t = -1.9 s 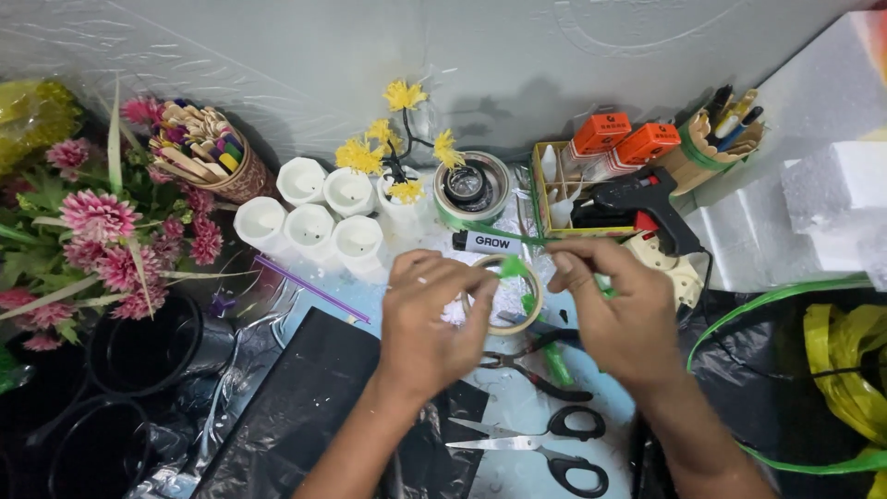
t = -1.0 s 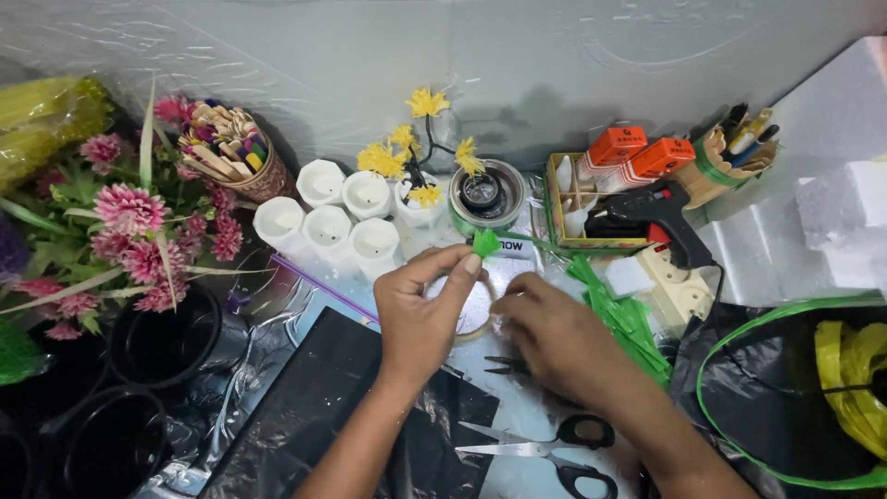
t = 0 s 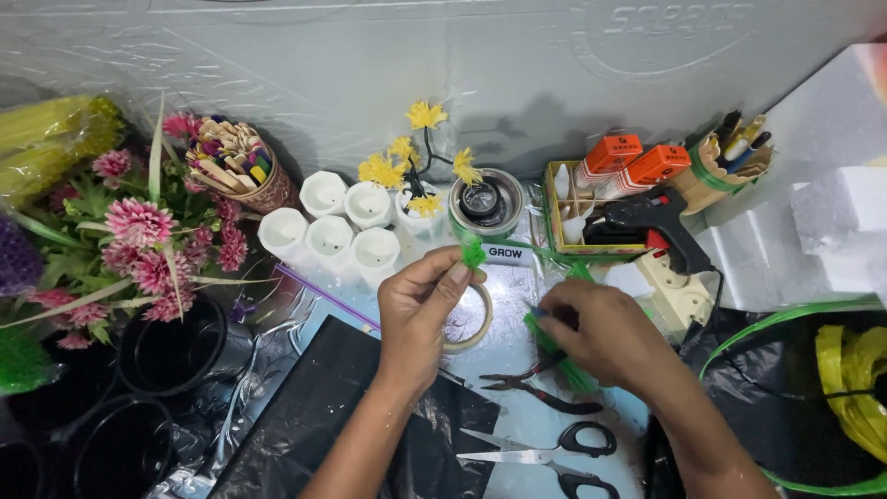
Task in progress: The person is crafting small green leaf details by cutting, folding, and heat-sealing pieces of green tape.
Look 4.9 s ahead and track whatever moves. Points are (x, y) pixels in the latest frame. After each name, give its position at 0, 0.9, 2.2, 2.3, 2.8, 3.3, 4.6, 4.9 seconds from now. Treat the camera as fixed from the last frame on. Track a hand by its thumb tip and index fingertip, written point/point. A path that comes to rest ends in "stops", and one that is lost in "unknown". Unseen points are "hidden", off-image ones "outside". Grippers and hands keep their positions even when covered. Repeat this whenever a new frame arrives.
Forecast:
small green tape leaf piece: (473, 252) (506, 262) (521, 266) (523, 267) (527, 276) (526, 279) (524, 285) (521, 284)
blue craft knife: (546, 319) (584, 289) (599, 278) (600, 277) (598, 282) (598, 288) (623, 274) (612, 284)
left hand: (465, 268)/(478, 259) (487, 276)/(493, 265) (506, 283)/(508, 274) (505, 281)/(507, 272) (512, 286)/(515, 276) (500, 288)/(518, 283) (504, 290)/(509, 288) (506, 286)/(507, 282)
right hand: (550, 323)/(542, 310) (556, 286)/(527, 279) (567, 278)/(539, 267) (568, 279)/(540, 267) (580, 282)/(547, 277) (573, 284)/(545, 282) (581, 271)/(575, 256) (572, 295)/(569, 273)

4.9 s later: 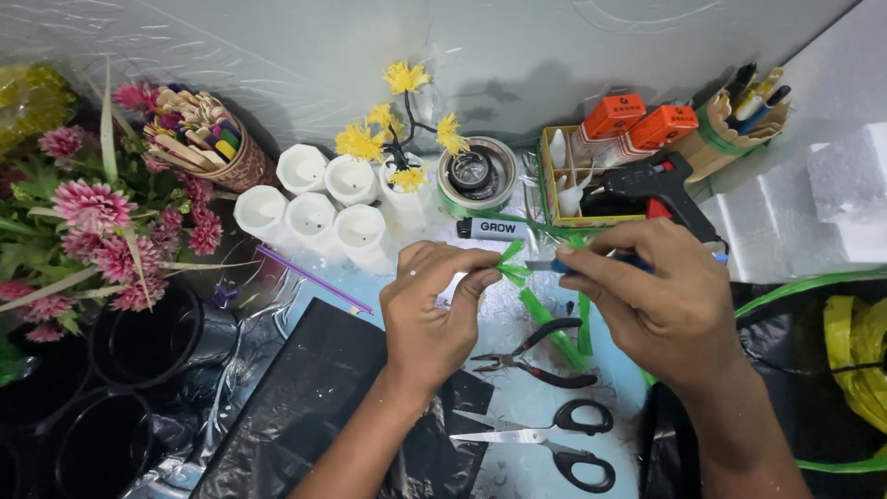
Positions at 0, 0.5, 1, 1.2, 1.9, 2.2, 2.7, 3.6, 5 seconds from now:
small green tape leaf piece: (511, 263) (524, 275) (528, 279) (521, 268) (524, 285) (495, 252) (460, 231) hidden hidden
blue craft knife: (610, 262) (608, 265) (580, 245) (598, 260) (593, 291) (599, 270) (535, 280) hidden hidden
left hand: (495, 267)/(497, 262) (503, 276)/(509, 276) (511, 280)/(515, 276) (504, 273)/(508, 264) (518, 289)/(520, 286) (472, 264)/(483, 266) (441, 245)/(449, 243) (466, 268)/(477, 264) (463, 266)/(470, 263)
right hand: (566, 274)/(563, 251) (556, 273)/(548, 255) (579, 246)/(580, 221) (571, 260)/(563, 225) (532, 279)/(531, 280) (545, 268)/(547, 232) (515, 270)/(505, 245) (483, 265)/(464, 267) (471, 265)/(457, 261)

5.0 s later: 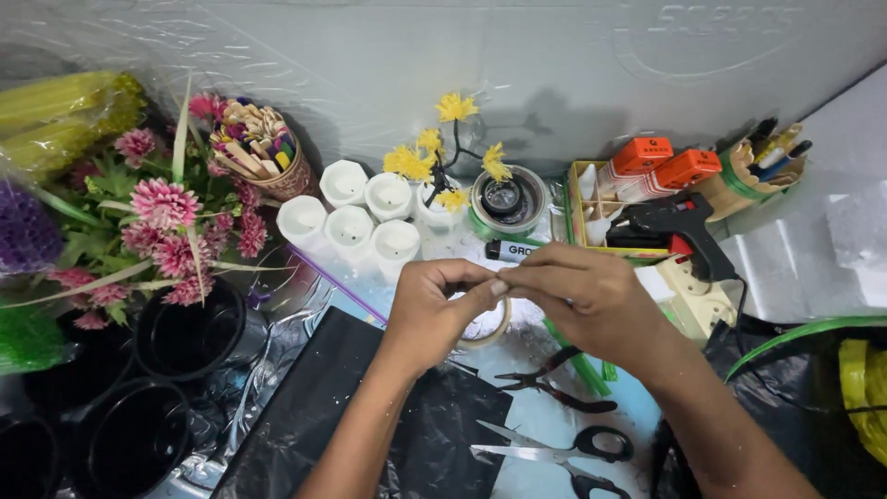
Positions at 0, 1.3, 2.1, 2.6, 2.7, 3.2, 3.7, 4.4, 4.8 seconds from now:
small green tape leaf piece: hidden (480, 234) (507, 260) (517, 267) (516, 267) (507, 257) (513, 262) stops
white GROW lighter: (513, 251) (513, 251) (555, 242) (574, 277) (575, 277) (563, 243) (577, 261) (583, 269) (585, 266)
left hand: (501, 285)/(506, 283) (473, 249)/(476, 241) (495, 265)/(497, 256) (504, 270)/(503, 262) (505, 270)/(504, 262) (492, 266)/(493, 261) (497, 269)/(500, 263) stops
right hand: (512, 284)/(499, 280) (536, 273)/(525, 254) (535, 263)/(548, 252) (512, 276)/(505, 246) (513, 270)/(504, 256) (544, 246)/(537, 219) (589, 220)/(539, 236) (602, 222)/(547, 264) (595, 218)/(560, 265)

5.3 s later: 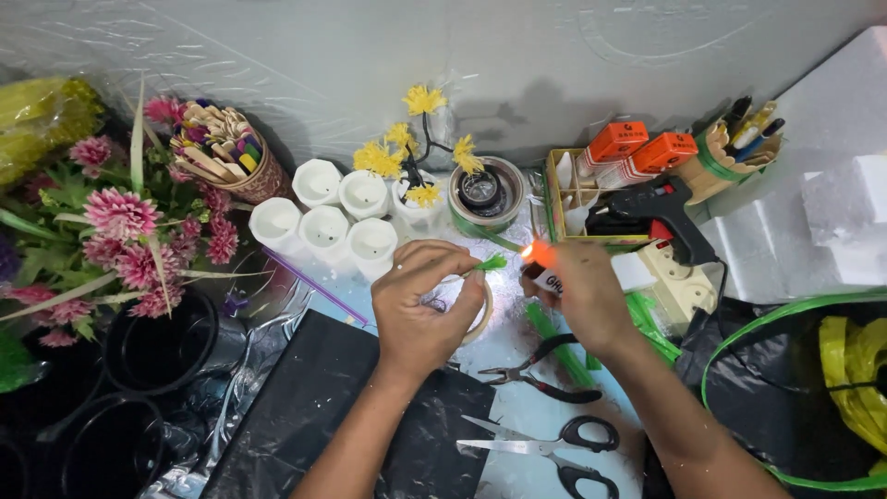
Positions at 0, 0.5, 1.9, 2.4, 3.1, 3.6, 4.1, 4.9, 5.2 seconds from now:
white GROW lighter: (546, 279) (541, 278) (547, 272) (534, 282) (544, 267) (565, 261) (557, 268) (541, 278) (570, 248)
right hand: (529, 252)/(518, 285) (537, 249)/(521, 295) (547, 230)/(525, 274) (523, 248)/(512, 281) (546, 229)/(525, 268) (572, 209)/(532, 267) (552, 237)/(539, 290) (555, 247)/(552, 298) (548, 237)/(545, 284)

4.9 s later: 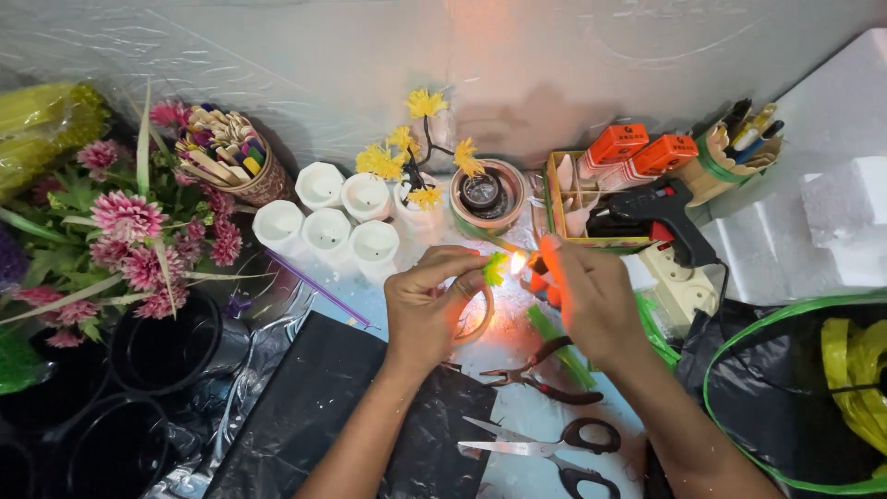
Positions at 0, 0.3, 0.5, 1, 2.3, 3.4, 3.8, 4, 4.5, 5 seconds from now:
white GROW lighter: (543, 280) (572, 250) (574, 270) (564, 285) (550, 298) (554, 287) (560, 276) (556, 274) stops
left hand: (489, 274)/(487, 261) (490, 272)/(489, 260) (495, 276)/(495, 261) (493, 274)/(492, 260) (489, 271)/(493, 262) (494, 274)/(497, 268) (503, 275)/(502, 263) (505, 276)/(501, 262) (504, 281)/(499, 265) (507, 284)/(504, 270)
right hand: (557, 250)/(554, 300) (549, 239)/(547, 286) (519, 272)/(527, 255) (522, 279)/(521, 277) (511, 286)/(501, 269) (513, 271)/(506, 265) (519, 271)/(509, 264) (514, 269)/(512, 262) (526, 269)/(516, 264) (518, 275)/(513, 270)

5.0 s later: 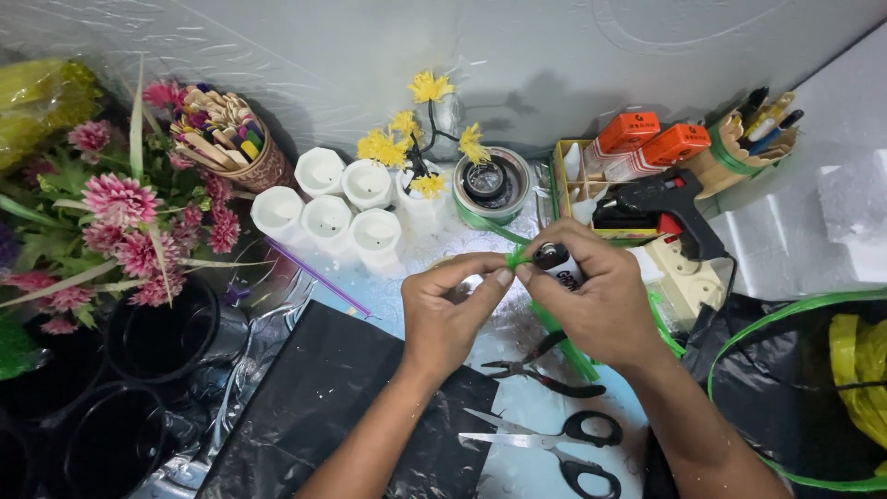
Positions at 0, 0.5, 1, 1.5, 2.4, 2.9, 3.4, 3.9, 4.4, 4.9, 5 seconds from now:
small green tape leaf piece: (517, 258) (512, 260) (515, 259) (512, 263) (523, 273) (515, 278) (507, 281) (515, 268) (516, 269) (496, 267) (497, 269)
white GROW lighter: (557, 263) (558, 261) (559, 261) (568, 255) (562, 274) (561, 289) (553, 295) (562, 283) (564, 280) (564, 273) (577, 268)
left hand: (511, 274)/(508, 260) (502, 274)/(504, 263) (511, 272)/(509, 258) (509, 280)/(504, 266) (511, 277)/(504, 246) (512, 282)/(506, 265) (510, 282)/(504, 269) (506, 278)/(506, 274) (489, 271)/(498, 261) (491, 267)/(490, 258) (492, 269)/(492, 258)
right hand: (523, 266)/(518, 261) (523, 266)/(520, 262) (529, 268)/(523, 264) (530, 261)/(526, 249) (507, 276)/(513, 264) (521, 273)/(519, 271) (515, 275)/(514, 276) (522, 262)/(523, 265) (523, 263)/(522, 262) (523, 261)/(515, 252) (531, 258)/(525, 247)

